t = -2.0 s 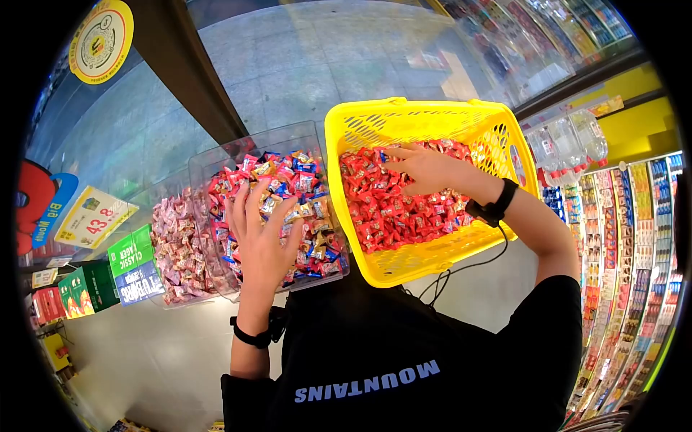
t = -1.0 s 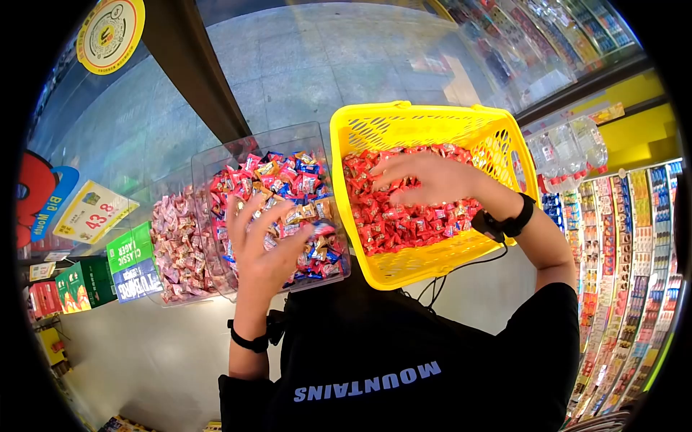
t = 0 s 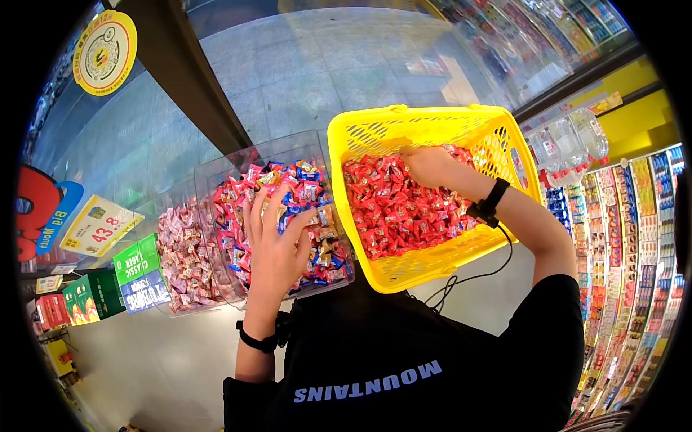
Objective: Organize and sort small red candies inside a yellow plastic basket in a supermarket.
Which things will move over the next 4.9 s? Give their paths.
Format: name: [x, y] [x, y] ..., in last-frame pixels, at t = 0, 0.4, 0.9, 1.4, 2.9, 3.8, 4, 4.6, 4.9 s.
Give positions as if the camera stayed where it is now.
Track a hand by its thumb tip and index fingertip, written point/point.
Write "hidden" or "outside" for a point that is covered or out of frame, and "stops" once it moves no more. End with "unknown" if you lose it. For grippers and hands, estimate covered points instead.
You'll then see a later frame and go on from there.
left hand: [299, 232]/[309, 213] [334, 231]/[331, 209] [292, 226]/[285, 205] [316, 231]/[312, 206] [336, 242]/[331, 217] [299, 238]/[291, 216] [301, 237]/[294, 215] [342, 236]/[336, 213] [353, 239]/[336, 226]
right hand: [415, 175]/[406, 160] [397, 234]/[360, 214] [402, 182]/[384, 164] [387, 176]/[384, 166] [362, 220]/[359, 205] [389, 184]/[383, 177] [388, 184]/[383, 179] [371, 210]/[371, 203] [376, 209]/[375, 202]

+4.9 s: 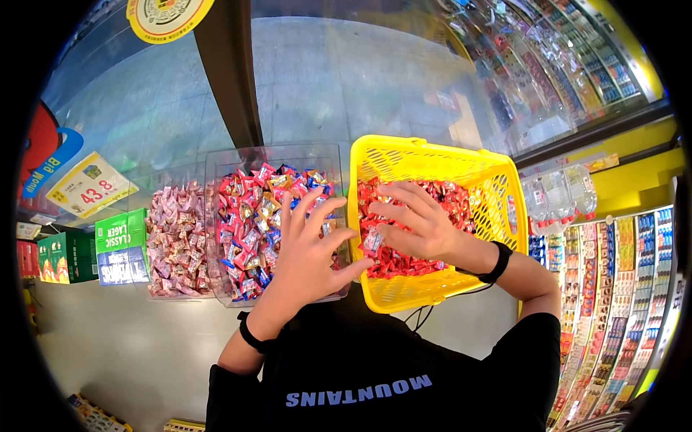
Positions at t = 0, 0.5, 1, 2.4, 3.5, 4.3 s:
pink and white wrapped candy: [373, 240] [307, 230] hidden hidden hidden hidden
left hand: [361, 258]/[348, 242] [296, 239]/[298, 224] [295, 241]/[301, 224] [300, 231]/[299, 220] [330, 239]/[331, 230] [324, 245]/[324, 217]
right hand: [386, 233]/[389, 227] [399, 208]/[394, 199] [394, 208]/[390, 199] [387, 204]/[391, 197] [387, 215]/[381, 207] [389, 205]/[389, 195]

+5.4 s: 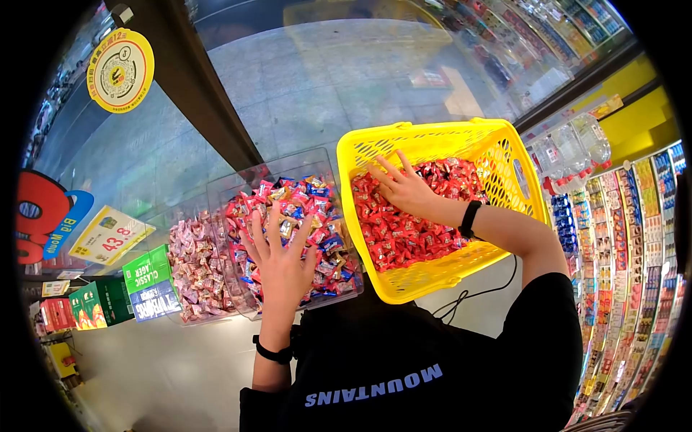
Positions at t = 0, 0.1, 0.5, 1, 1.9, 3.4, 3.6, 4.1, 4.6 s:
left hand: [309, 249]/[310, 222] [311, 248]/[312, 221] [323, 242]/[325, 215] [358, 252]/[348, 224] [317, 241]/[308, 205] [471, 197]/[469, 194] [488, 222]/[487, 205] [454, 237]/[453, 213] [430, 229]/[435, 203]
right hand: [389, 194]/[388, 188] [390, 194]/[390, 189] [392, 196]/[392, 191] [373, 253]/[366, 246] [493, 234]/[496, 225] [531, 209]/[536, 197] stops

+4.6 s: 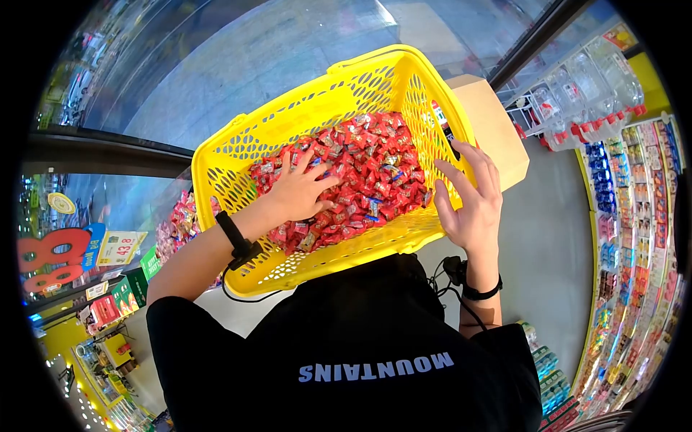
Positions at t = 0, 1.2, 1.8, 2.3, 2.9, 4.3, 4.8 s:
left hand: [326, 210]/[336, 177] [266, 220]/[251, 209] [207, 250]/[201, 248] [225, 252]/[204, 228] [204, 264]/[185, 254] [225, 256]/[208, 234] [197, 248]/[191, 247]
right hand: [442, 182]/[440, 163] [437, 184]/[435, 169] [276, 228]/[269, 218] [297, 195]/[301, 174] [211, 263]/[202, 249] [262, 201]/[264, 189] [272, 217]/[266, 206]

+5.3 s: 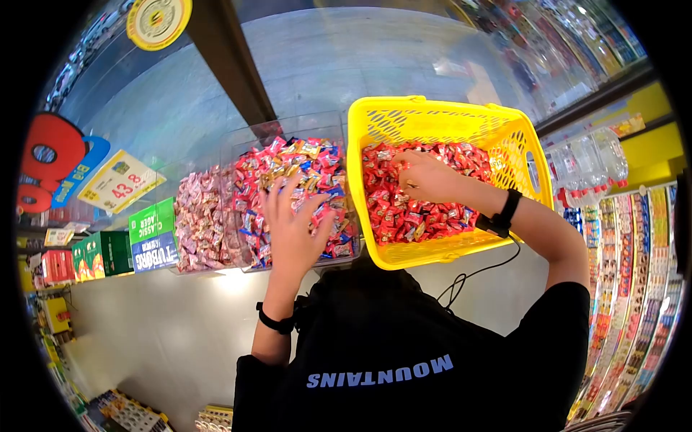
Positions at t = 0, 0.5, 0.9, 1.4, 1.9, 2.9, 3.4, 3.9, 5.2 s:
pale pink and gold wrapped candy: [402, 195] [398, 180] [378, 232] hidden hidden hidden hidden hidden hidden
left hand: [330, 214]/[323, 199] [354, 222]/[349, 208] [386, 244]/[368, 227] [201, 243]/[196, 237] [218, 229]/[205, 195] [376, 216]/[375, 171] [414, 202]/[417, 176] [411, 202]/[416, 181] [311, 202]/[309, 192]
right hand: [410, 196]/[405, 190] [400, 191]/[397, 180] [393, 240]/[379, 224] [303, 244]/[288, 220] [347, 221]/[343, 202] [419, 249]/[418, 222] [444, 204]/[436, 177] [419, 190]/[418, 174] [411, 193]/[392, 171]

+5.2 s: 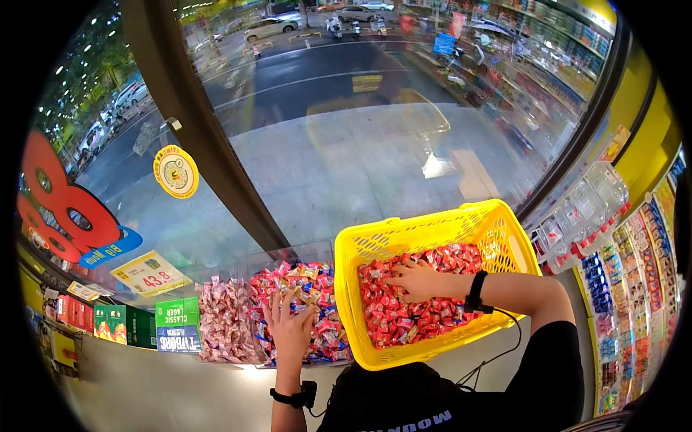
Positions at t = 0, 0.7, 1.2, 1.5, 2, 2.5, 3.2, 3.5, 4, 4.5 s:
left hand: [312, 315]/[310, 308] [313, 317]/[305, 308] [316, 308]/[308, 299] [359, 312]/[349, 298] [344, 316]/[332, 292] [276, 307]/[268, 296] [305, 309]/[299, 303] [302, 311]/[296, 299] [354, 312]/[346, 301] [302, 312]/[296, 302]
right hand: [403, 301]/[386, 282] [407, 302]/[392, 285] [404, 305]/[379, 291] [401, 317]/[376, 307] [407, 293]/[395, 285] [402, 290]/[390, 283] [393, 295]/[371, 283] [394, 296]/[373, 283] [387, 319]/[358, 310] [413, 326]/[407, 317]

